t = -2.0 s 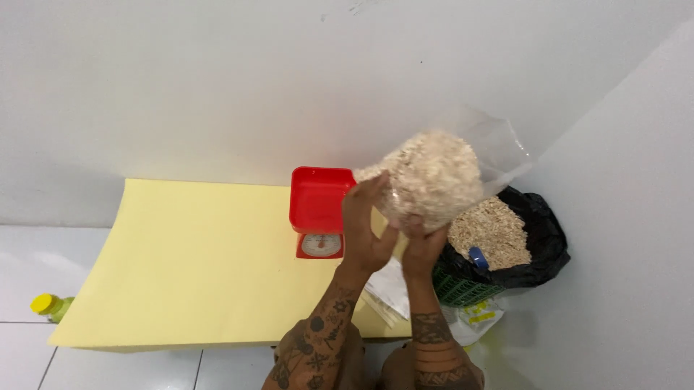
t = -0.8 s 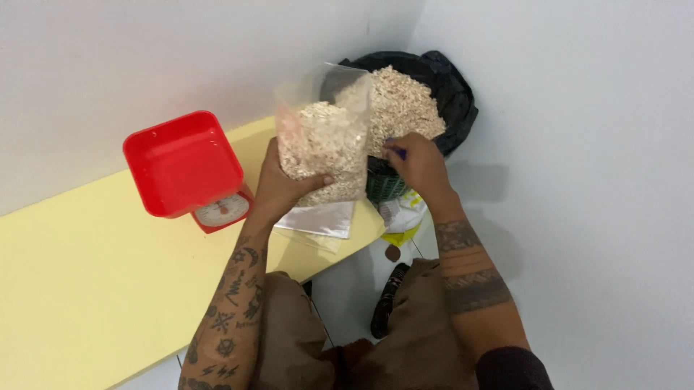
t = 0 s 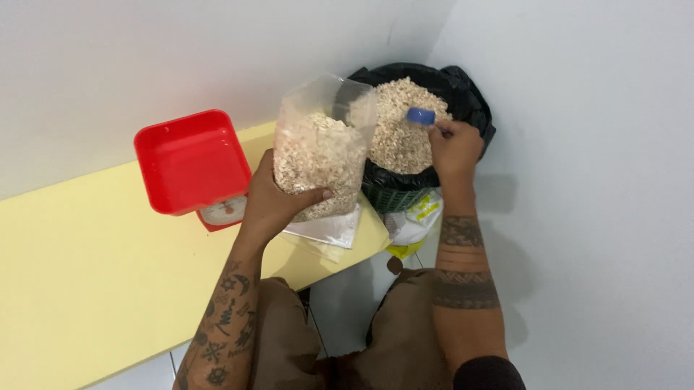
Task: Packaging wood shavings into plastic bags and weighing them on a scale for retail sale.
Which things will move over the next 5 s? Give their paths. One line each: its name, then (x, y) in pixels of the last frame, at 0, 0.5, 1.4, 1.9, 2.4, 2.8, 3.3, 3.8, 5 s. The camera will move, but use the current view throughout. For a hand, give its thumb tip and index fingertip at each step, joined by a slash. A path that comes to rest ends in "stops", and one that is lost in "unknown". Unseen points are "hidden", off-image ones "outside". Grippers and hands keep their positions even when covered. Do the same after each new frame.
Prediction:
clear plastic bag of wood shavings: (320, 155) (307, 157) (325, 171) stops
blue plastic scoop: (427, 119) (379, 123) (418, 130) (416, 141) (420, 125) (418, 124) (422, 122) (427, 118) (423, 112)
left hand: (333, 197)/(298, 159) (326, 195)/(290, 163) (331, 210)/(303, 168) stops
right hand: (435, 133)/(438, 127) (393, 138)/(389, 124) (430, 139)/(426, 146) (428, 136)/(425, 146) (435, 134)/(439, 127) (439, 131)/(438, 123) (442, 129)/(442, 122) (445, 130)/(448, 121) (445, 130)/(441, 117)

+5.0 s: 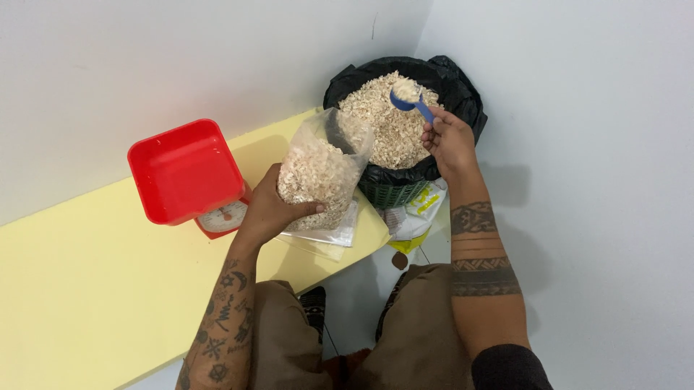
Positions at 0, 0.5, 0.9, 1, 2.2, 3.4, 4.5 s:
clear plastic bag of wood shavings: (321, 173) (323, 174) (323, 180) (322, 180) (323, 183) (316, 195) (313, 197)
blue plastic scoop: (414, 103) (409, 105) (392, 105) (384, 106) (322, 165) (311, 181) (303, 183)
left hand: (328, 210)/(300, 170) (327, 210)/(299, 171) (326, 211)/(300, 173) (326, 211)/(300, 173) (308, 218)/(302, 174) (289, 177)/(291, 172) (289, 175)/(290, 169)
right hand: (440, 120)/(435, 108) (436, 123)/(430, 110) (424, 121)/(413, 108) (418, 122)/(406, 110) (357, 160)/(346, 157) (321, 181)/(313, 175) (312, 185)/(303, 187)

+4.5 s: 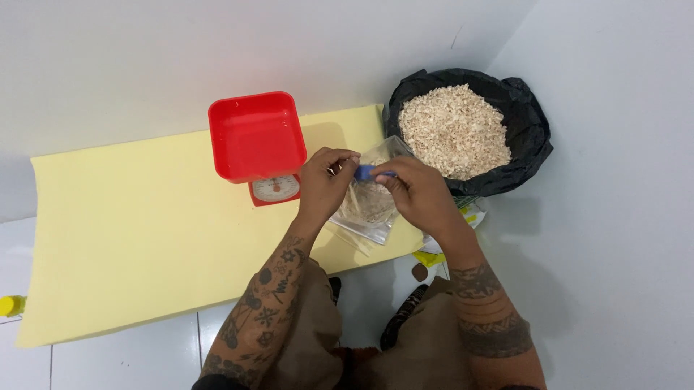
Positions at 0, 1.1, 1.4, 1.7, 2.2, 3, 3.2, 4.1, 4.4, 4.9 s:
blue plastic scoop: (372, 173) (371, 178) (371, 180) (376, 187) (372, 182) (372, 192) (374, 192) (388, 171) (380, 187) (386, 184)
left hand: (354, 162)/(357, 157) (353, 170)/(354, 155) (352, 166)/(354, 162) (353, 163)/(353, 161) (351, 161)/(352, 159) (353, 158)/(354, 156) (354, 160)/(355, 158) (354, 159)/(355, 155) (359, 162)/(356, 155) (375, 196)/(356, 152)
right hand: (381, 177)/(371, 177) (379, 188)/(369, 185) (380, 183)/(371, 179) (382, 182)/(374, 178) (380, 185)/(374, 183) (381, 192)/(375, 192) (385, 188)/(377, 189) (401, 177)/(391, 169) (395, 187)/(388, 182) (401, 178)/(393, 175)

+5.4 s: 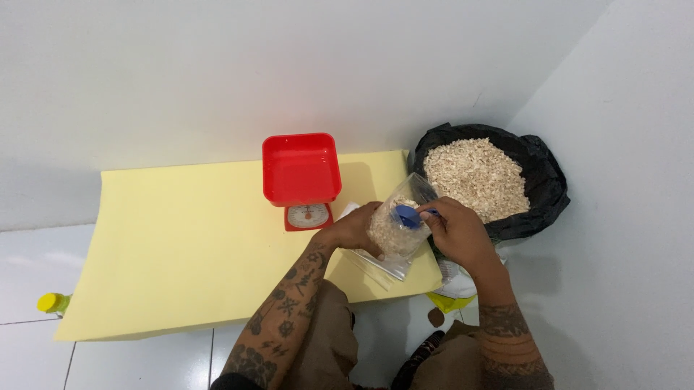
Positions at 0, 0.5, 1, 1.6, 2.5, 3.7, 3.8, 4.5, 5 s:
clear plastic bag of wood shavings: (399, 225) (403, 222) (399, 210) (389, 216) (373, 251) (341, 232) (336, 222) (361, 180) (386, 178)
blue plastic scoop: (414, 216) (408, 210) (405, 198) (403, 217) (387, 290) (345, 246) (341, 228) (398, 148) (412, 142)
left hand: (383, 263)/(385, 208) (392, 259)/(391, 219) (394, 251)/(379, 209) (394, 258)/(369, 217) (368, 300)/(346, 243) (349, 282)/(322, 225) (337, 269)/(313, 216) (364, 217)/(344, 176) (387, 213)/(369, 176)
right hand: (426, 211)/(418, 210) (429, 207)/(420, 203) (441, 200)/(431, 202) (443, 224)/(434, 220) (422, 294)/(422, 284) (403, 241)/(392, 228) (395, 223)/(388, 210) (445, 157)/(436, 153) (466, 154)/(459, 153)

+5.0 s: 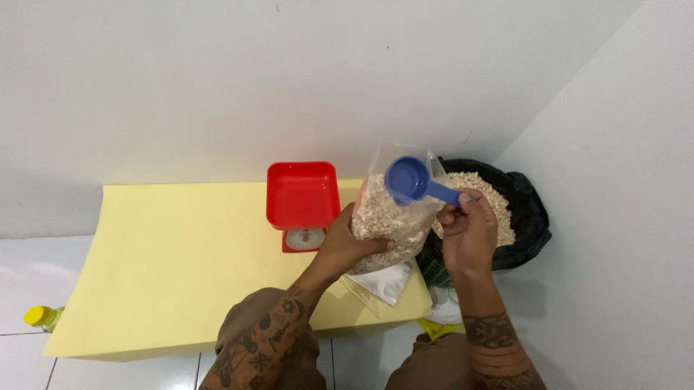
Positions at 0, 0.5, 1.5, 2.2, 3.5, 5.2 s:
clear plastic bag of wood shavings: (393, 214) (404, 214) (310, 140) (322, 140) (325, 163) (324, 163)
blue plastic scoop: (420, 184) (506, 179) (465, 234) stops
left hand: (394, 248)/(376, 210) (398, 258)/(381, 219) (323, 179)/(289, 151) (293, 153)/(285, 118) (291, 179)/(287, 149) (274, 177)/(278, 173)
right hand: (467, 197)/(461, 195) (536, 207)/(529, 209) (349, 207)/(371, 162) (329, 201)/(346, 176) (358, 209)/(370, 183) (460, 187)/(459, 175)

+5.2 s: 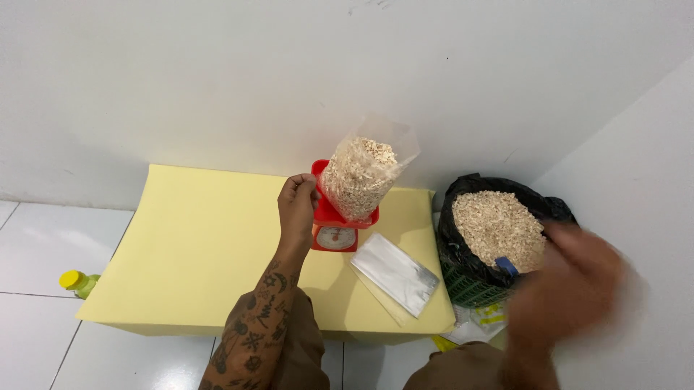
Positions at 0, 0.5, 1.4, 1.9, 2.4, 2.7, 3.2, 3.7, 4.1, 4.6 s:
clear plastic bag of wood shavings: (362, 173) (362, 173) (362, 173) (369, 174) (372, 168) (366, 170) (388, 243) (410, 258) (392, 245) (415, 179)
left hand: (312, 182)/(315, 178) (314, 183)/(318, 182) (322, 166)/(320, 166) (338, 157)/(338, 153) (327, 165)/(335, 145) (317, 189)/(321, 154) (353, 275)/(341, 232) (392, 310)/(376, 235) (380, 295)/(372, 234) (413, 228)/(395, 183)

